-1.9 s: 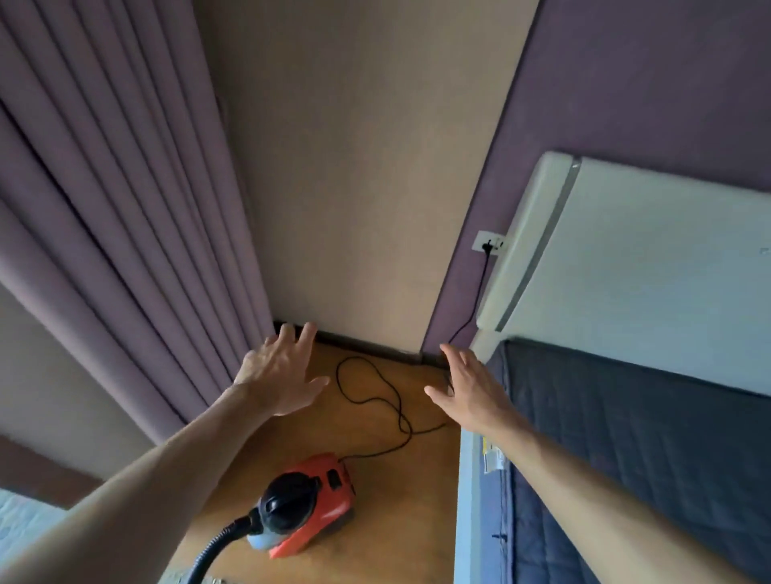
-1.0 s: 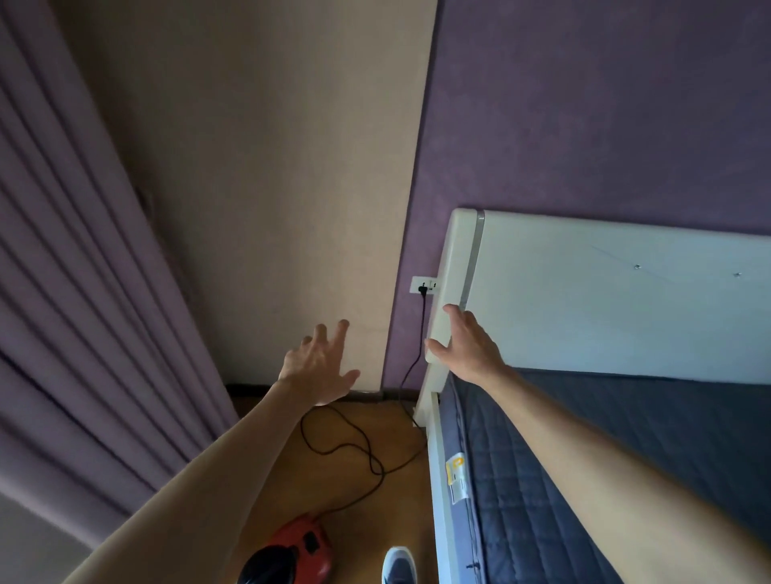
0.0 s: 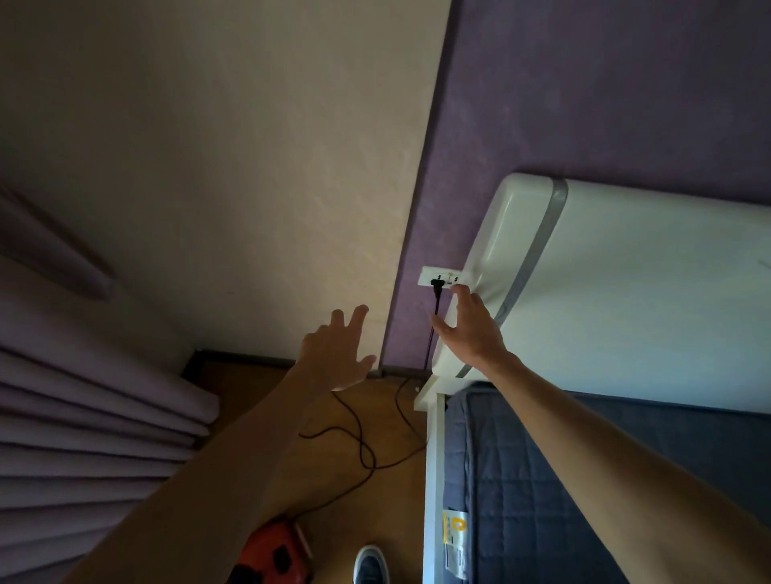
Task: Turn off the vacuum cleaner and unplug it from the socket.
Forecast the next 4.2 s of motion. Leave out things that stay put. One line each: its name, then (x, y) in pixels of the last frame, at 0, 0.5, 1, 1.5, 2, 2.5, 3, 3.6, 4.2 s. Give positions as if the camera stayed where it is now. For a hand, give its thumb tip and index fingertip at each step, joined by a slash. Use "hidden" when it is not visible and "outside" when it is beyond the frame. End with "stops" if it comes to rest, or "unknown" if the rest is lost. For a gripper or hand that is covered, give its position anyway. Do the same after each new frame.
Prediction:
black power plug with cord: (437, 287) (437, 287) (437, 287) (437, 287) (437, 285) (433, 304) (407, 308) (265, 340) (133, 528)
left hand: (375, 350)/(363, 300) (403, 357)/(396, 312) (433, 376)/(423, 361) (420, 372)/(426, 371) (415, 376)/(417, 381) (409, 393)/(410, 396) (389, 406)/(387, 415) (298, 432)/(299, 435) (256, 540)/(254, 545)
right hand: (431, 314)/(451, 289) (424, 317)/(445, 291) (423, 306)/(444, 290) (433, 293)/(441, 288) (437, 287)/(445, 286) (435, 307)/(441, 305) (408, 313)/(413, 316) (269, 348)/(274, 340) (144, 530)/(144, 522)

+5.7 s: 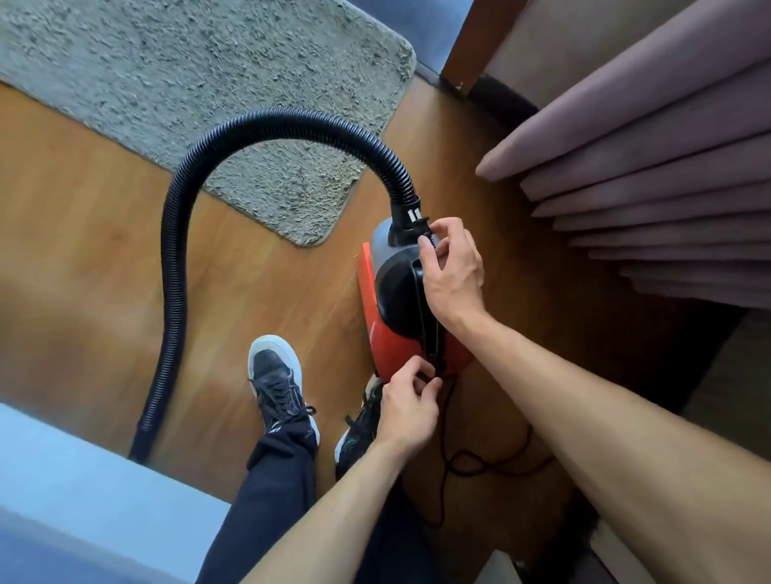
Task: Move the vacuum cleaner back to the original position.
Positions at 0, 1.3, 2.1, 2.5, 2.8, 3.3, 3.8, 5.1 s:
red canister vacuum cleaner: (407, 307) (406, 301) (403, 301) (396, 291) (365, 219) hidden hidden hidden
black power plug with cord: (419, 229) (422, 245) (423, 243) (413, 212) (377, 16) hidden hidden hidden
black ribbed vacuum hose: (193, 169) (167, 170) (170, 164) (57, 101) outside hidden hidden hidden
left hand: (435, 374)/(437, 376) (178, 242)/(148, 209) (184, 248)/(171, 237) (136, 225)/(123, 213) outside unknown
right hand: (427, 236)/(429, 230) (409, 252)/(435, 247) (407, 258)/(432, 254) (394, 230)/(424, 226) (338, 59)/(399, 50) unknown

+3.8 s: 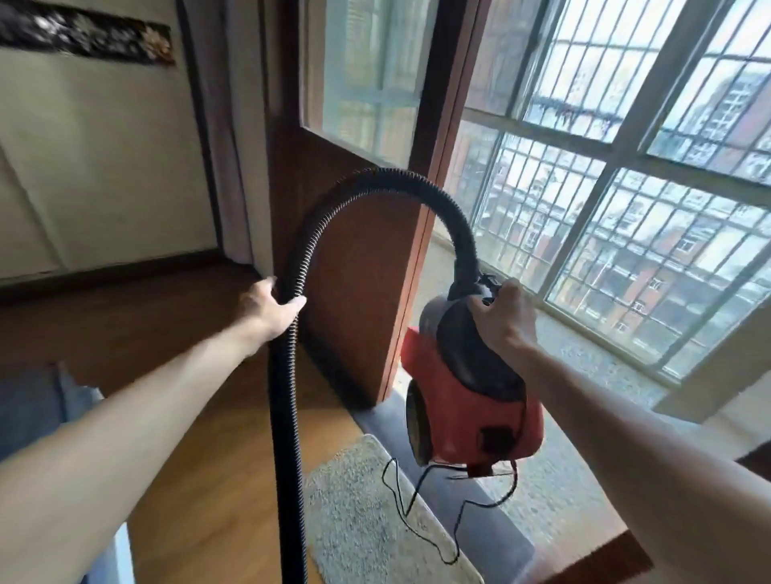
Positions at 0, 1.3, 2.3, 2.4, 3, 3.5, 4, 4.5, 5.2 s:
red canister vacuum cleaner: (470, 388) (248, 218) (172, 156) (169, 150) (150, 135) (126, 119) (137, 123) (147, 117) (141, 120)
black power plug with cord: (490, 284) (237, 130) (163, 97) (161, 93) (140, 86) (136, 84) (149, 96) (164, 98) (177, 110)
black ribbed vacuum hose: (301, 247) (25, 82) (2, 56) (9, 52) (5, 50) (24, 47) (57, 64) (88, 70) (144, 93)
left hand: (304, 296)/(292, 291) (68, 162)/(40, 168) (31, 111)/outside (34, 105)/outside (26, 94)/(6, 94) (46, 87)/(36, 89) (74, 98)/(66, 98) (97, 100)/(93, 99) (137, 107)/(137, 109)
right hand: (473, 293)/(495, 298) (222, 144)/(246, 141) (153, 106)/(169, 110) (151, 102)/(166, 106) (130, 93)/(142, 95) (127, 88)/(139, 91) (142, 100)/(151, 104) (159, 101)/(166, 105) (171, 111)/(178, 115)

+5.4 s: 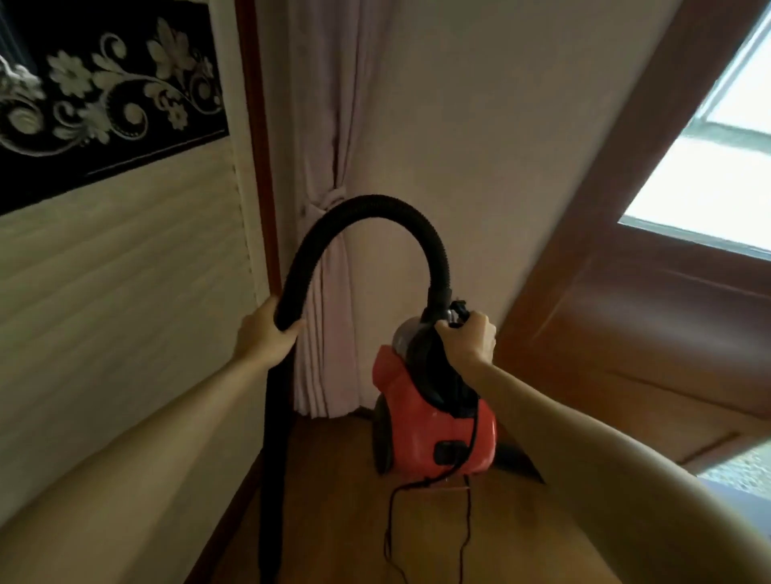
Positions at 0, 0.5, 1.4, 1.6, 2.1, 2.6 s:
red canister vacuum cleaner: (434, 403) (439, 455) (401, 466) (389, 469) (373, 466) (370, 463)
black power plug with cord: (459, 311) (466, 377) (423, 426) (414, 434) (397, 435) (391, 433)
black ribbed vacuum hose: (304, 263) (338, 322) (338, 386) (337, 396) stops
left hand: (308, 315)/(292, 305) (336, 359)/(327, 351) (335, 416)/(327, 413) (332, 424)/(326, 420) stops
right hand: (444, 319)/(458, 322) (450, 384)/(467, 387) (414, 430)/(424, 432) (404, 436)/(414, 438) (388, 438)/(398, 439) (383, 436)/(392, 437)

